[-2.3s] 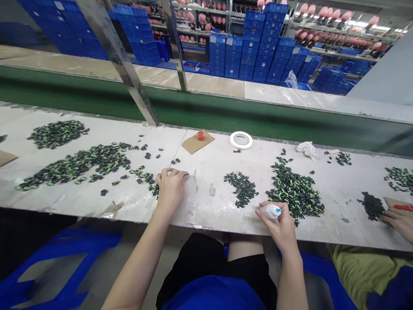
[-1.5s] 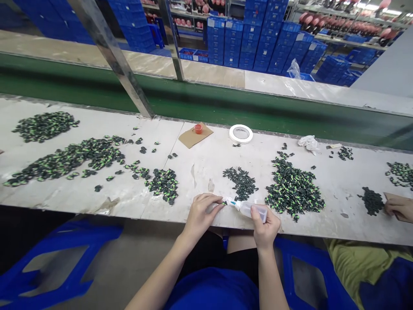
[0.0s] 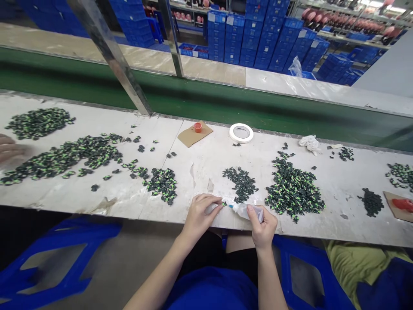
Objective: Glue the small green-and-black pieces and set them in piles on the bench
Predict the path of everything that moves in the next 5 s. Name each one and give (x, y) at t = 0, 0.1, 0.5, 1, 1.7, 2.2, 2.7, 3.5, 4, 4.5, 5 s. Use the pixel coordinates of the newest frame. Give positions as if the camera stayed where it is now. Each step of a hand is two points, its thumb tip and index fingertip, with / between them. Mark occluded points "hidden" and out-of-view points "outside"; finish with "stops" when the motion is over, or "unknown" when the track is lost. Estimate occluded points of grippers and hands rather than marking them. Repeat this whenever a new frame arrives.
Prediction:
clear glue bottle with blue tip: (248, 211) (248, 211) (266, 202) (261, 218) (248, 194) (260, 210) (252, 194) (222, 183) (216, 185) stops
tiny black insert piece: hidden hidden hidden hidden (224, 200) (228, 206) (228, 206) (207, 197) (220, 211) (232, 206) (231, 209)
left hand: (222, 204)/(222, 203) (221, 204)/(223, 202) (228, 191)/(232, 189) (229, 194)/(233, 197) (221, 199)/(222, 201) (223, 205)/(225, 208) (223, 205)/(225, 207) (203, 198)/(204, 200) (215, 209)/(218, 212) (220, 205)/(223, 202) (225, 210)/(227, 207)
right hand: (248, 206)/(248, 218) (250, 207)/(248, 216) (258, 203)/(271, 200) (252, 209)/(272, 206) (239, 190)/(259, 174) (253, 204)/(294, 191) (257, 197)/(271, 188) (222, 182)/(235, 160) (218, 214)/(221, 211) (236, 207)/(232, 208) (234, 210)/(230, 211)

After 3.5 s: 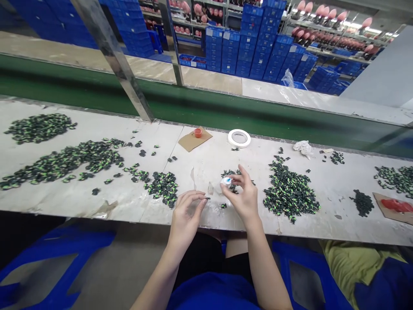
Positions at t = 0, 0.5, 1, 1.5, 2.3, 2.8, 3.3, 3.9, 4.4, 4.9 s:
pile of green-and-black pieces: (290, 192) (290, 192) (290, 192) (290, 192) (290, 192) (290, 192) (295, 189) (311, 182) (304, 168) (311, 181)
small green-and-black piece: (223, 206) (223, 206) (223, 206) (230, 210) (240, 226) (240, 222) hidden hidden hidden hidden
tiny black insert piece: (208, 198) (220, 212) (232, 207) (232, 210) (242, 227) (242, 222) hidden hidden hidden hidden
left hand: (204, 199)/(206, 201) (216, 210)/(219, 213) (220, 207)/(223, 204) (225, 211)/(227, 209) (236, 228)/(238, 216) (239, 224)/(235, 213) (240, 234)/(240, 225) (222, 234)/(223, 229) (176, 205)/(177, 203) (171, 170)/(172, 173)
right hand: (223, 184)/(234, 163) (220, 214)/(221, 212) (236, 208)/(232, 209) (234, 211)/(230, 212) (242, 231)/(243, 213) (245, 226)/(244, 211) (263, 194)/(259, 184) (295, 177)/(298, 167) (305, 178)/(304, 171) (225, 196)/(238, 177)

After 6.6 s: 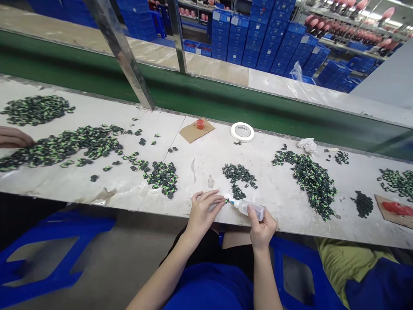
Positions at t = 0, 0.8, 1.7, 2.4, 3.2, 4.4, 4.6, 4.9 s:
clear glue bottle with blue tip: (250, 209) (263, 209) (281, 197) stops
small green-and-black piece: (227, 201) (227, 200) hidden (227, 202) (235, 202) (241, 208) (246, 213) hidden
tiny black insert piece: hidden hidden hidden (244, 198) (237, 203) (242, 208) (247, 214) hidden
left hand: (222, 201)/(224, 201) (223, 202)/(225, 202) (233, 191)/(237, 193) (230, 204)/(235, 195) (233, 205)/(237, 204) (238, 211)/(241, 208) (247, 216)/(247, 207) (205, 178)/(204, 172)
right hand: (250, 206)/(249, 214) (263, 207)/(259, 213) (276, 210)/(295, 211) (246, 200)/(241, 199) (238, 205)/(235, 204) (241, 213)/(248, 205) (247, 220)/(255, 214) (316, 212)/(325, 217)

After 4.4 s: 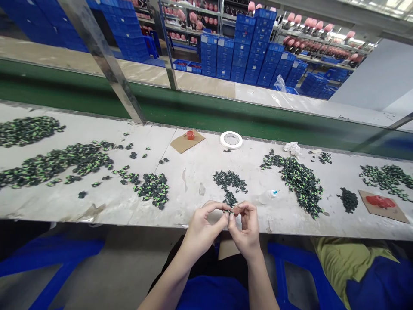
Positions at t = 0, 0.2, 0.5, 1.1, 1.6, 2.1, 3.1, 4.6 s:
clear glue bottle with blue tip: (268, 197) (268, 197) (268, 197) (268, 197) (276, 204) (250, 211) (242, 210) (267, 199)
small green-and-black piece: hidden hidden hidden (165, 160) (224, 200) (220, 202) (221, 202) hidden
left hand: (227, 214)/(229, 211) (236, 218)/(236, 210) (194, 184)/(194, 180) (162, 162)/(166, 161) (221, 202)/(224, 201) (217, 203)/(219, 199) (217, 203)/(218, 201) (223, 211)/(228, 208)
right hand: (230, 216)/(236, 208) (237, 222)/(243, 216) (300, 208)/(309, 213) (259, 202)/(267, 198) (270, 208)/(273, 206) (249, 208)/(247, 213) (241, 206)/(243, 221) (231, 210)/(229, 211)

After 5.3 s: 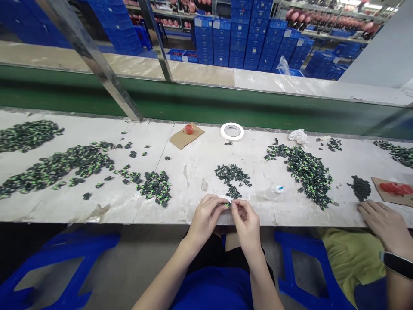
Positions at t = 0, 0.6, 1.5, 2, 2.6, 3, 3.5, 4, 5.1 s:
clear glue bottle with blue tip: (274, 192) (274, 192) (274, 192) (274, 192) (273, 194) (276, 201) (258, 207) (246, 206) (247, 206)
small green-and-black piece: (229, 205) (233, 209) (235, 214) (277, 211) hidden hidden hidden hidden hidden
tiny black insert piece: (231, 204) (234, 209) (236, 214) (278, 211) hidden hidden hidden hidden hidden
small green-and-black piece: hidden hidden hidden hidden (169, 158) (219, 197) (223, 201) stops
left hand: (223, 205)/(228, 204) (229, 210)/(234, 207) (233, 216)/(236, 214) (228, 203)/(227, 185) (167, 159)/(171, 160) (218, 197)/(220, 198) (221, 203)/(223, 197) stops
right hand: (233, 204)/(230, 205) (237, 213)/(234, 211) (239, 218)/(243, 199) (279, 213)/(294, 201) (263, 197)/(271, 188) (267, 203)/(274, 204) (254, 203)/(254, 208) (243, 201)/(245, 209) (245, 200)/(248, 211)

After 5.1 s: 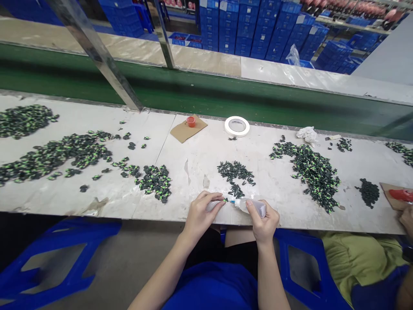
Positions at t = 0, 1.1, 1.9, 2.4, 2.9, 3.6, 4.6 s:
clear glue bottle with blue tip: (250, 207) (275, 191) stops
small green-and-black piece: (225, 200) (223, 199) (229, 198) (230, 204) (234, 207) (233, 210) hidden
tiny black insert piece: hidden (235, 194) (233, 196) (232, 203) (235, 207) (235, 210) hidden
left hand: (222, 201)/(224, 198) (220, 191)/(223, 190) (223, 199)/(228, 197) (225, 204)/(230, 202) (231, 210)/(235, 208) (232, 214)/(236, 211) (189, 185)/(190, 171)
right hand: (248, 201)/(251, 212) (239, 197)/(234, 195) (235, 201)/(229, 198) (235, 205)/(231, 202) (237, 212)/(238, 201) (236, 215)/(240, 206) unknown

